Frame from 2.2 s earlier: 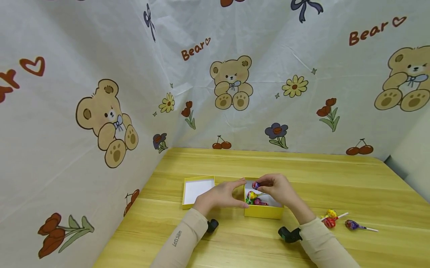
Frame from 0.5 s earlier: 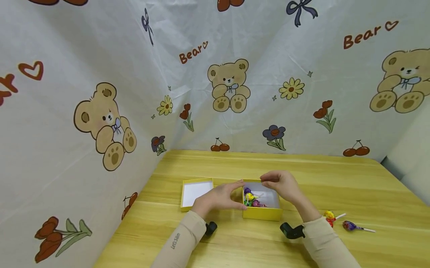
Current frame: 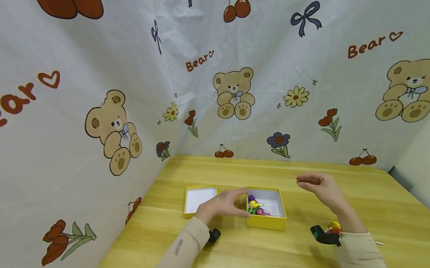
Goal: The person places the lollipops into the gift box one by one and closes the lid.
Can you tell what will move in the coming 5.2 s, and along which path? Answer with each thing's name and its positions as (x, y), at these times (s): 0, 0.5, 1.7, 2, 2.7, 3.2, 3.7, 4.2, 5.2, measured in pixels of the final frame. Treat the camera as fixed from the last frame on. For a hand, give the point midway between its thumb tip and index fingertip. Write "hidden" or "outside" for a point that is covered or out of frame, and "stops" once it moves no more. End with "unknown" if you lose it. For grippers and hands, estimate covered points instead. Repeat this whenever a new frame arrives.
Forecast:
yellow lollipop: (335, 225) (335, 225) (332, 225) (332, 223) (327, 215) (324, 210) (317, 202) (316, 198) (312, 197)
right hand: (301, 181) (325, 199) (337, 225) (335, 223) (331, 215) (326, 209) (320, 201) (321, 198) (314, 195)

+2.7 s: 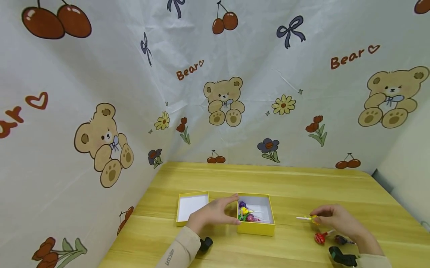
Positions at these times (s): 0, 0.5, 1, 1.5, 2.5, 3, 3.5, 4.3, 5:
yellow lollipop: (312, 219) (310, 214) (303, 206) (302, 203) (298, 202) (294, 201) (294, 197) (290, 195) (275, 193)
right hand: (317, 218) (312, 213) (306, 205) (307, 203) (301, 200) (297, 198) (296, 196) (294, 195) (279, 192)

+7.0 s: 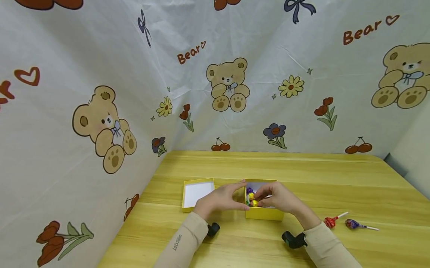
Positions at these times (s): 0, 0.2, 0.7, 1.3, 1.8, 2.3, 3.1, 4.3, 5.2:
red lollipop: (331, 222) (331, 222) (331, 222) (331, 222) (331, 222) (331, 222) (330, 221) (323, 217) (308, 197)
right hand: (259, 202) (259, 202) (264, 196) (286, 191) (312, 199) (324, 209) (330, 219) (325, 218) (311, 197)

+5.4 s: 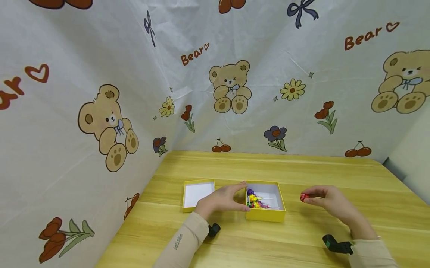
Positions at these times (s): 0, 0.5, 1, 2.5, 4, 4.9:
red lollipop: (305, 197) (297, 193) (290, 190) (265, 184) (251, 190) (251, 192)
right hand: (306, 198) (299, 194) (291, 190) (267, 183) (253, 191) (257, 189)

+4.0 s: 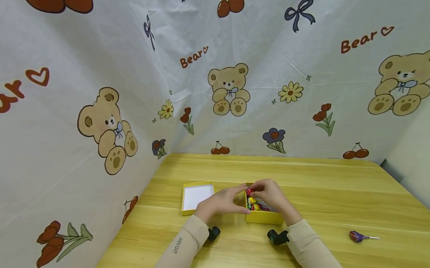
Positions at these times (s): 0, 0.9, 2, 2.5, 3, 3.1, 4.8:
right hand: (253, 193) (256, 191) (288, 190) (305, 194) (335, 207) (339, 210) unknown

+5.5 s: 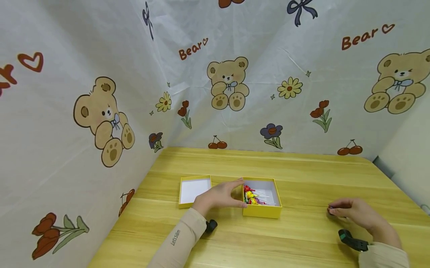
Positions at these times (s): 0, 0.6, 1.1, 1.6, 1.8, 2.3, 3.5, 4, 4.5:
dark purple and red lollipop: (332, 211) (321, 200) (315, 194) (299, 189) (293, 187) (279, 186) (260, 195) (259, 199) (260, 200)
right hand: (333, 209) (324, 200) (317, 193) (302, 188) (296, 187) (282, 186) (263, 195) (262, 202) (263, 202)

